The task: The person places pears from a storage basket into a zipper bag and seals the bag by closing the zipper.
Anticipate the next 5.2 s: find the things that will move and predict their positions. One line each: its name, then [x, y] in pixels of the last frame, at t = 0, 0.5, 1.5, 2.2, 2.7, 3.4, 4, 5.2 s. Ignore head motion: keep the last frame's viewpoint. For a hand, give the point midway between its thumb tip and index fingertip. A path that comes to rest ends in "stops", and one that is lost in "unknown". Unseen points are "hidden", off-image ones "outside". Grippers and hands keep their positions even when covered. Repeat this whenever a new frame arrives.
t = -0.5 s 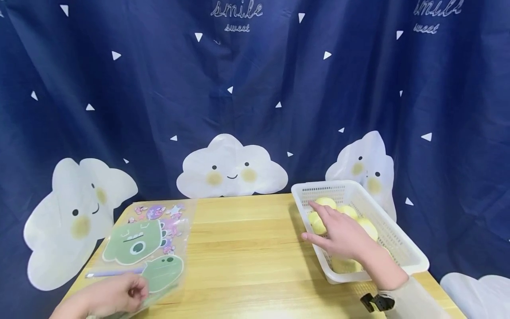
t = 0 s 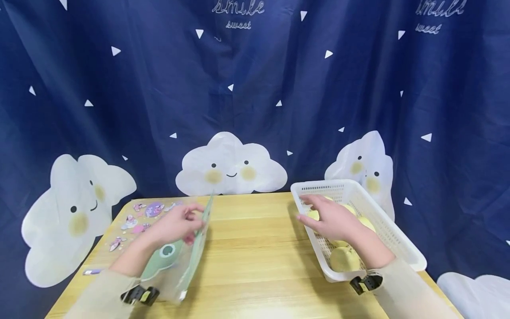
clear zipper bag with green cartoon print: [179, 257] [213, 228] [241, 216] [239, 216] [239, 215] [238, 215] stops
yellow pear: [325, 201] [325, 201] [325, 201] [325, 201] [325, 201] [325, 201] [325, 201] [315, 205]
left hand: [204, 221] [228, 185] [224, 177] [227, 175] [235, 175] stops
right hand: [298, 207] [276, 202] [283, 189] [280, 190] [280, 187] [316, 195] [341, 202] [316, 203]

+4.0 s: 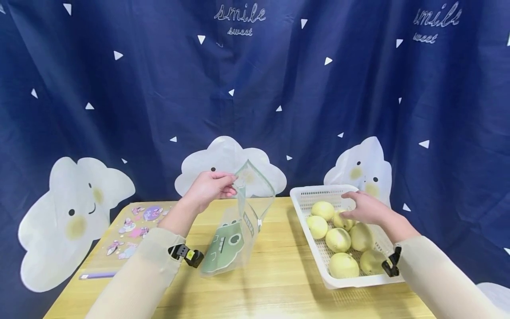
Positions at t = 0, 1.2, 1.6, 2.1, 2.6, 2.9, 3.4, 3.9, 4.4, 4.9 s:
yellow pear: [323, 211] [315, 209] [314, 209] [316, 205] [324, 187] [322, 177] [300, 163] [268, 165] [260, 180] [258, 182]
left hand: [235, 180] [237, 179] [239, 176] [240, 176] [239, 175] [238, 173] [237, 172] [239, 172] [240, 172] [241, 166]
right hand: [340, 207] [316, 208] [316, 209] [318, 205] [326, 186] [324, 174] [303, 162] [269, 165] [256, 179] [255, 180]

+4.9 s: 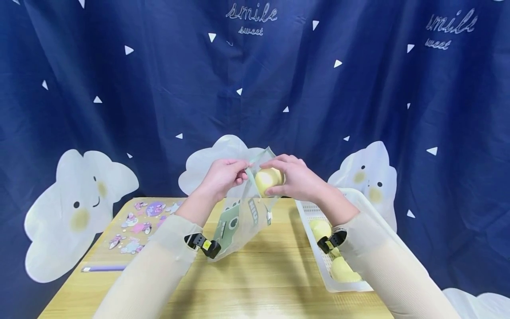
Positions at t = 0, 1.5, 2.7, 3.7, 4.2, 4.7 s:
clear zipper bag with green cartoon print: [243, 210] [246, 199] stops
yellow pear: [269, 182] [240, 227] stops
yellow pear: [341, 223] [341, 223] [339, 222] [333, 169] [302, 155] [269, 160]
left hand: [248, 166] [238, 159] [239, 160] [240, 159] [242, 159] [245, 159]
right hand: [262, 180] [328, 190] [333, 221] [327, 168] [295, 156] [262, 161]

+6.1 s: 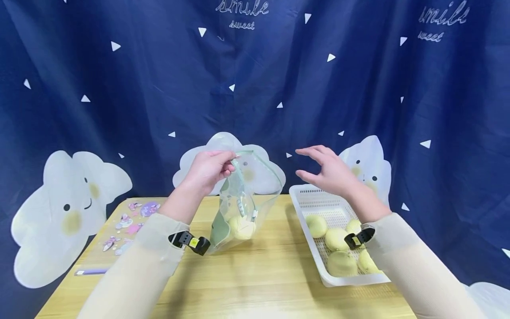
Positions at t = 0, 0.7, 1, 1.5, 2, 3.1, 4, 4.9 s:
yellow pear: [316, 226] [316, 226] [316, 226] [314, 226] [319, 200] [275, 158] [254, 182] [254, 215]
right hand: [297, 164] [322, 196] [314, 213] [313, 228] [316, 202] [277, 165] [250, 184] [308, 179]

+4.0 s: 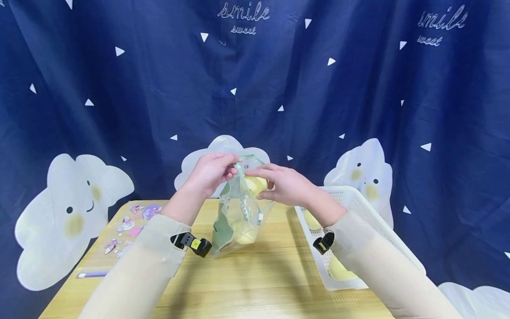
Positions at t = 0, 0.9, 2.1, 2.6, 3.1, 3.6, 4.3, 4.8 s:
yellow pear: [245, 233] [242, 233] [241, 234] [240, 234] [240, 235] [240, 235] [239, 235] [235, 236]
yellow pear: [255, 184] [255, 217] [254, 218] [253, 218] [254, 218] [253, 219] [251, 219] hidden
yellow pear: [341, 269] [341, 269] [341, 266] [326, 210] [303, 175] [275, 170] [250, 183] [245, 210]
right hand: [251, 186] [309, 181] [340, 266] [324, 213] [304, 180] [275, 177] [251, 185] [259, 191]

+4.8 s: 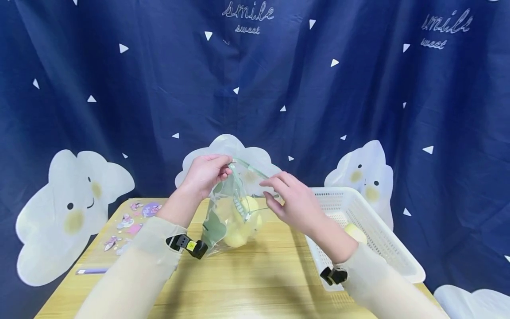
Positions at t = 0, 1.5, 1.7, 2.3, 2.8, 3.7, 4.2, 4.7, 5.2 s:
clear zipper bag with green cartoon print: [235, 208] [252, 212] [258, 214] stops
yellow pear: [246, 209] [265, 206] [262, 211] [251, 216] [251, 215] hidden hidden hidden hidden
left hand: [230, 161] [226, 158] [230, 167] [216, 168] [225, 173] [207, 172] [205, 173] [203, 177] [205, 169]
right hand: [262, 191] [285, 170] [289, 172] [291, 178] [291, 179] [308, 174] [309, 178] [307, 178] [302, 178]

